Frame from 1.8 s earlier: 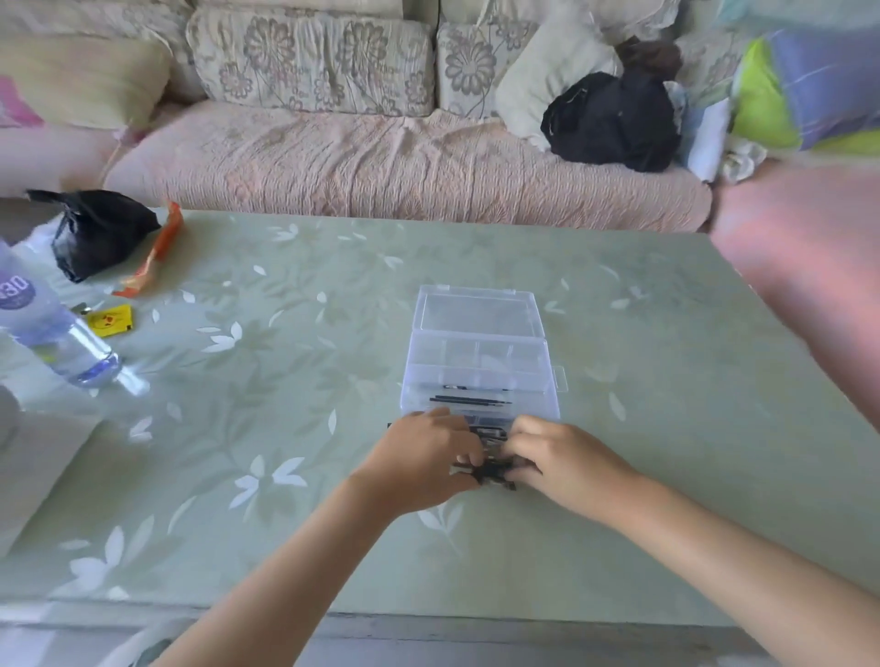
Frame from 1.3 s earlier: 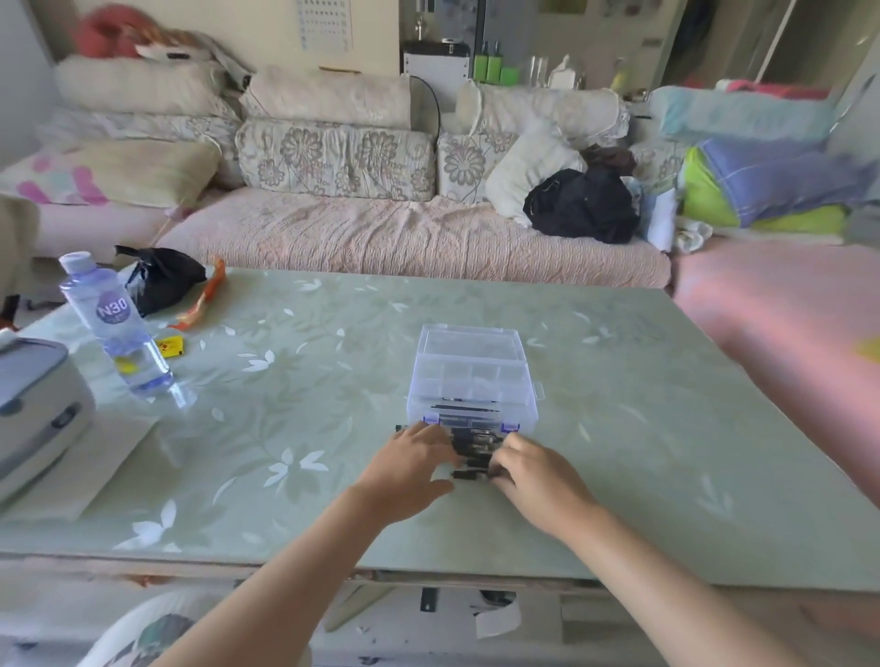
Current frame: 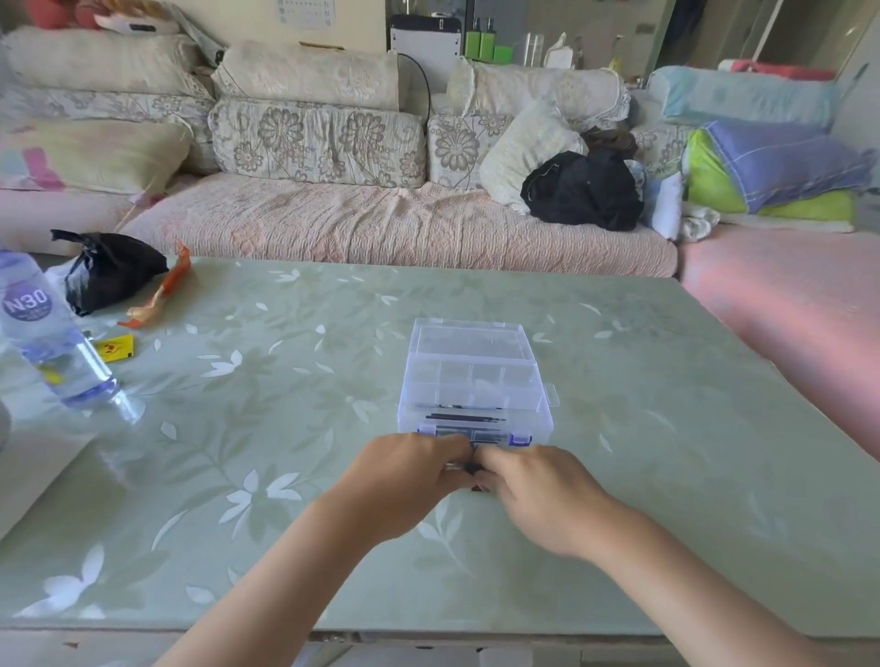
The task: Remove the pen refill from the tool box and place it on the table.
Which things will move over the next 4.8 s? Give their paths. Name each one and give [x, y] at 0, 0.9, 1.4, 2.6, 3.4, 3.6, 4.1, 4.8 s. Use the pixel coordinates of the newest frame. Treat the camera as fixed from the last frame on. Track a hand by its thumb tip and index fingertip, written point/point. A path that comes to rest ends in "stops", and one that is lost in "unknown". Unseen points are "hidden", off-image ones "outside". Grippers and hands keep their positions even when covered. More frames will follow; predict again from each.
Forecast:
clear pen with black grip: [465, 468] [473, 474] [457, 481] [475, 465] [475, 477] [465, 474] [366, 425] [433, 464]
left hand: [479, 466]/[461, 464] [479, 475]/[480, 464] [449, 481]/[455, 478] [472, 453]/[458, 455] [474, 470]/[460, 470] [460, 461]/[452, 465] [377, 426]/[370, 426] [444, 460]/[448, 458]
right hand: [478, 469]/[469, 468] [562, 480]/[543, 446] [483, 482]/[483, 486] [488, 467]/[497, 462] [493, 475]/[494, 473] [490, 476]/[492, 475] [519, 463]/[521, 472] [535, 466]/[536, 470]

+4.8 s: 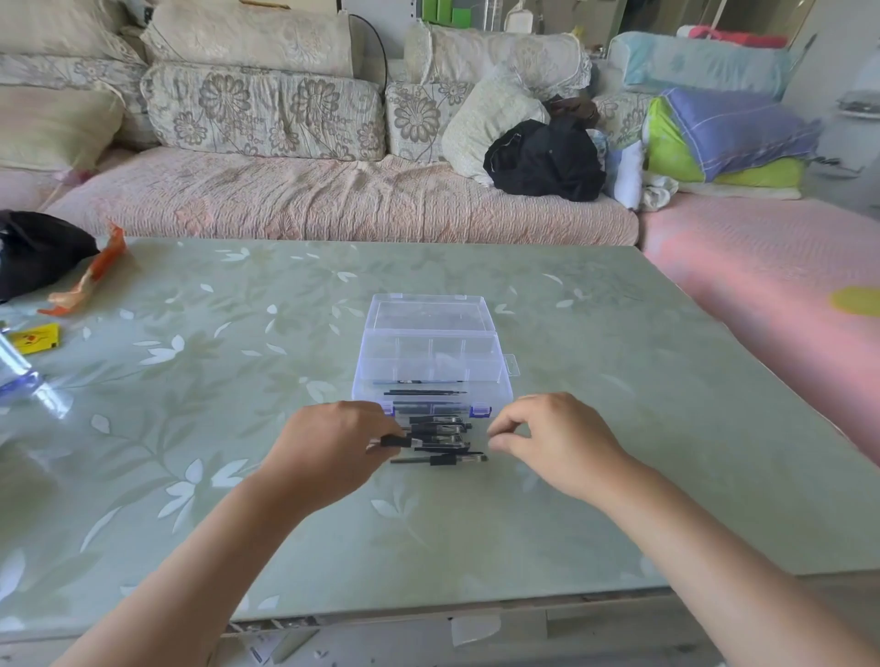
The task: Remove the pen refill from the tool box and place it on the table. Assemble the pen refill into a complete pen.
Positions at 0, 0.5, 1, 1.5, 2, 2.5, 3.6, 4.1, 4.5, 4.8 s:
clear pen with black grip: [388, 441] [389, 465] [389, 444] [364, 417] [366, 415] [364, 406] [377, 433] [398, 432] [425, 412] [432, 431]
partly used pen refill: [437, 436] [437, 472] stops
black pen refill: [424, 392] [424, 392] [424, 392] [424, 392] [420, 387] [431, 396] [460, 430] [450, 429] [462, 396] [464, 392]
left hand: [399, 436]/[403, 434] [399, 465]/[403, 458] [389, 451]/[391, 434] [362, 409]/[367, 416] [375, 412]/[366, 420] [378, 401]/[388, 404] [406, 431]/[407, 447] [433, 432]/[436, 444] [443, 403]/[461, 406] [453, 401]/[471, 405]
right hand: [492, 437]/[493, 440] [498, 455]/[494, 456] [461, 382]/[448, 381] [441, 388]/[435, 389] [440, 384]/[439, 385] [452, 403]/[449, 404] [486, 429]/[483, 431] [466, 431]/[472, 435] [514, 411]/[506, 401] [514, 440]/[501, 432]

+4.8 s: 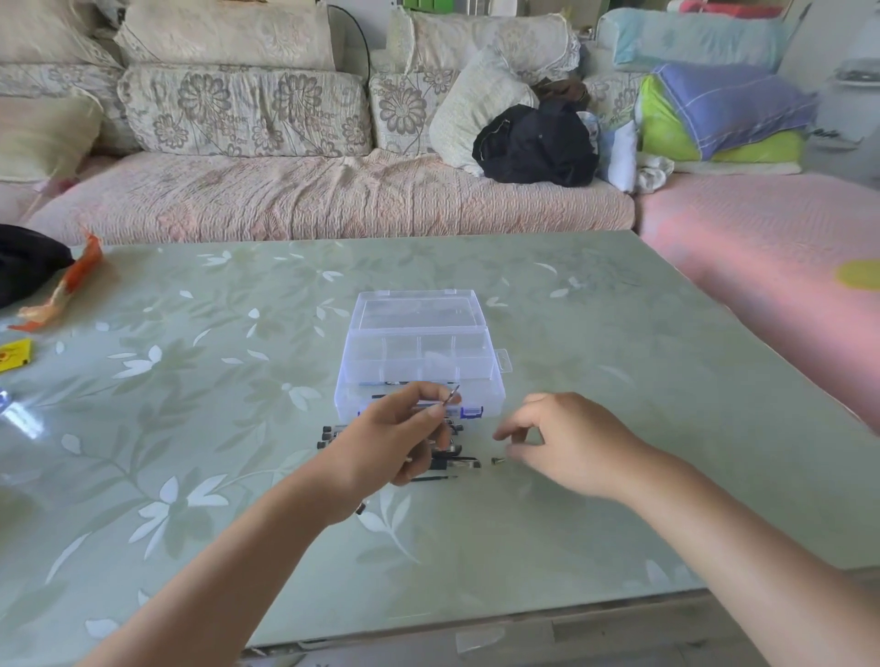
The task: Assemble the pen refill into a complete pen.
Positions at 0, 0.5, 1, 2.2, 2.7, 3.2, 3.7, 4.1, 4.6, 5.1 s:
clear pen with black grip: [417, 437] [420, 441] [417, 445] [428, 455] [412, 454] [416, 452] [436, 429] [447, 432] [438, 436] [436, 435]
clear pen cap with black clip: hidden hidden hidden hidden hidden hidden hidden [521, 447] [497, 442] [492, 432]
small metal pen tip: [499, 459] [467, 428] [450, 434] [441, 451] [447, 450] [454, 448] [479, 428] [492, 434] [481, 437] hidden
left hand: [438, 405]/[459, 408] [430, 441]/[445, 448] [431, 451]/[447, 456] [419, 452]/[431, 483] [425, 455]/[424, 479] [426, 452]/[428, 468] [443, 427]/[454, 421] [450, 430]/[460, 431] [440, 436]/[451, 432] [442, 437]/[449, 450]
right hand: [507, 442]/[493, 434] [470, 431]/[470, 428] [455, 438]/[457, 433] [442, 458]/[445, 455] [448, 457]/[454, 457] [455, 449]/[455, 452] [487, 428]/[482, 405] [523, 446]/[521, 435] [500, 439]/[502, 432] [482, 438]/[476, 422]

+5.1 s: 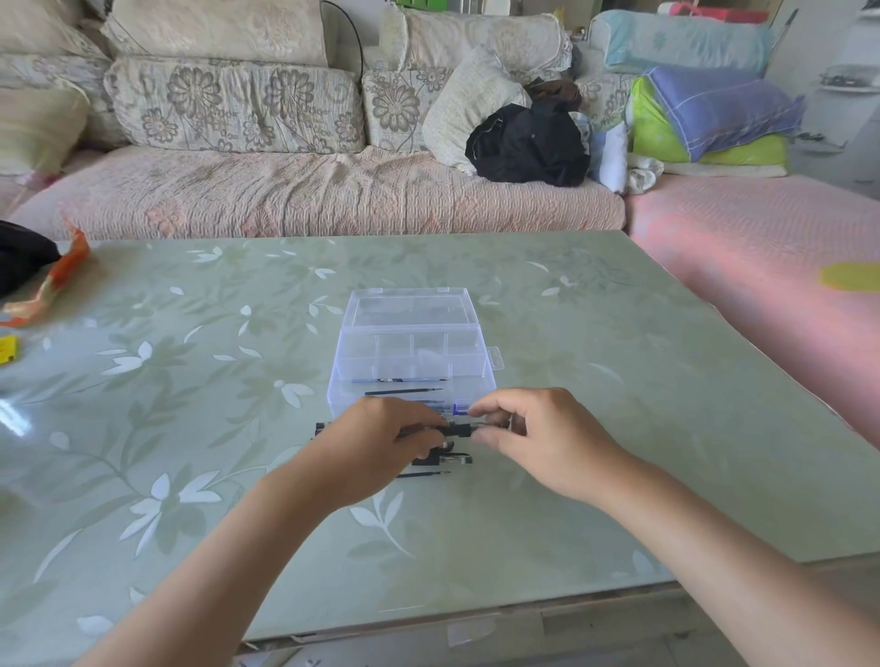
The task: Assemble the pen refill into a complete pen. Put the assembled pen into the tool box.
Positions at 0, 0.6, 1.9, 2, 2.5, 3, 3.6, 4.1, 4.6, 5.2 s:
clear pen with black grip: [429, 430] [413, 427] [395, 372] stops
clear pen cap with black clip: [484, 428] [444, 433] hidden hidden hidden hidden hidden hidden hidden hidden
clear pen with black grip: hidden hidden [408, 460] [408, 460] [408, 460] [406, 453] [394, 442] [397, 457] [393, 451] [386, 441]
clear pen cap with black clip: hidden hidden [442, 461] [442, 461] [445, 453] [447, 444] [431, 435] hidden hidden [464, 440]
left hand: [435, 433]/[441, 446] [417, 427]/[429, 423] [359, 414]/[374, 373] [360, 410]/[374, 369] [376, 441]/[389, 441] [392, 459]/[396, 447] [392, 445]/[392, 448] [402, 456]/[401, 464] [411, 451]/[415, 464] [403, 443]/[400, 442]
right hand: [474, 433]/[469, 418] [446, 433]/[450, 450] [434, 342]/[416, 354] [429, 337]/[414, 345] [433, 442]/[422, 444] [452, 443]/[442, 439] [429, 433]/[415, 428] [421, 448]/[425, 458] [428, 448]/[438, 462] [474, 444]/[461, 439]

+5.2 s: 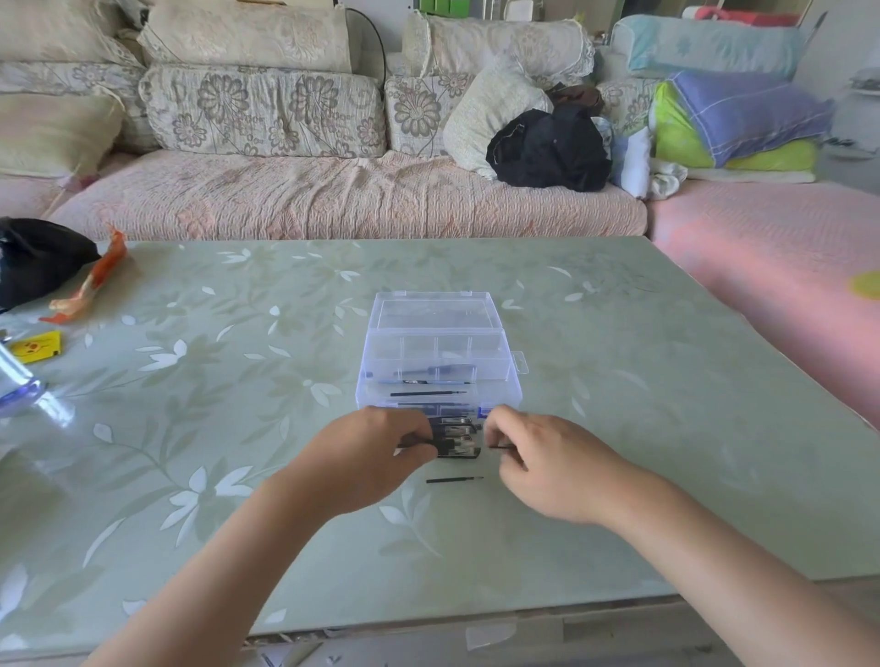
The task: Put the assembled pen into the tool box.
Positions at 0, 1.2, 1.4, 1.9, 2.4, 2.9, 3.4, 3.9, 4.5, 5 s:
clear pen with black grip: [415, 441] [429, 448] [436, 442] [433, 435] [433, 440] [434, 441] [414, 432] [342, 415] [397, 440] [401, 462]
clear pen cap with black clip: [492, 443] hidden hidden hidden hidden hidden hidden [506, 459] stops
black pen refill: hidden hidden hidden hidden hidden hidden [452, 428] [457, 420] [454, 434] [425, 475]
left hand: [432, 444]/[429, 443] [434, 456]/[439, 437] [432, 443]/[432, 459] [435, 430]/[439, 423] [441, 437]/[441, 427] [439, 440]/[436, 432] [421, 431]/[430, 429] [348, 422]/[348, 420] [407, 433]/[410, 431] [406, 467]/[416, 453]
right hand: [502, 447]/[489, 441] [464, 443]/[462, 451] [467, 447]/[471, 456] [460, 438]/[467, 437] [462, 444]/[454, 422] [462, 442]/[467, 436] [466, 427]/[465, 429] [491, 411]/[489, 418] [462, 433]/[461, 428] [511, 428]/[504, 423]

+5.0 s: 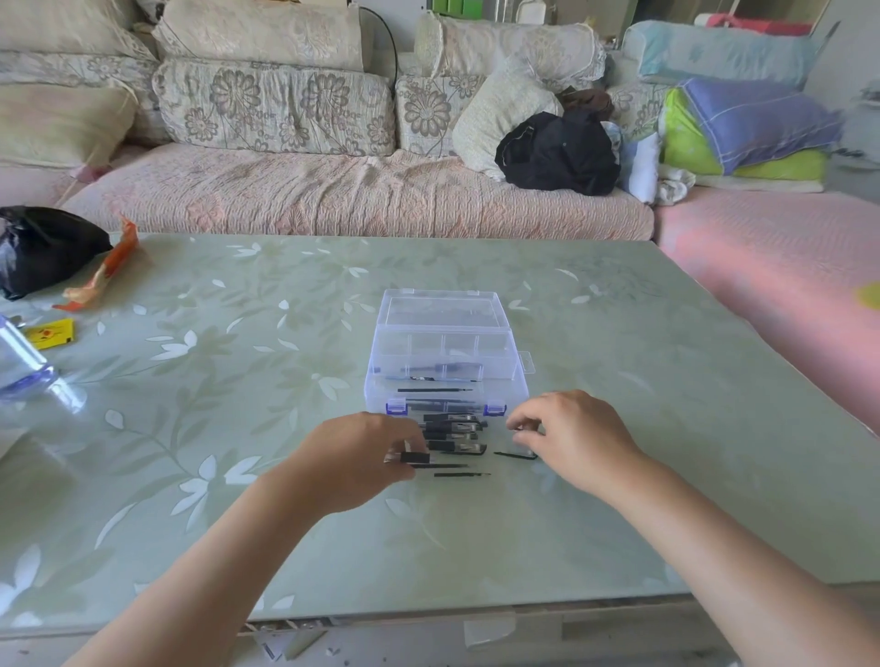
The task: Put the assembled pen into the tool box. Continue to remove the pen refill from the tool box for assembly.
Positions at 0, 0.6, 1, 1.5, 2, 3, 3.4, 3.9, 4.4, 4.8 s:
clear pen with black grip: [408, 457] [398, 430] [370, 410] [355, 410] [377, 410] [401, 419] [400, 418] [410, 425] [424, 423] [440, 422]
black pen refill: [435, 389] [435, 389] [435, 389] [430, 386] [464, 396] [474, 420] [473, 420] [470, 425] hidden hidden
left hand: [414, 461]/[423, 447] [414, 441]/[415, 426] [376, 409]/[380, 415] [354, 408]/[367, 413] [369, 403]/[396, 414] [420, 415]/[431, 428] [418, 420]/[437, 423] [425, 433]/[440, 432] [435, 427]/[450, 421] [457, 428]/[477, 420]
right hand: [518, 426]/[510, 421] [503, 412]/[490, 402] [453, 368]/[443, 370] [453, 377]/[449, 384] [490, 394]/[482, 396] [519, 413]/[513, 418] [515, 415]/[509, 419] [489, 430]/[493, 421] [504, 418]/[492, 401] [518, 420]/[512, 421]

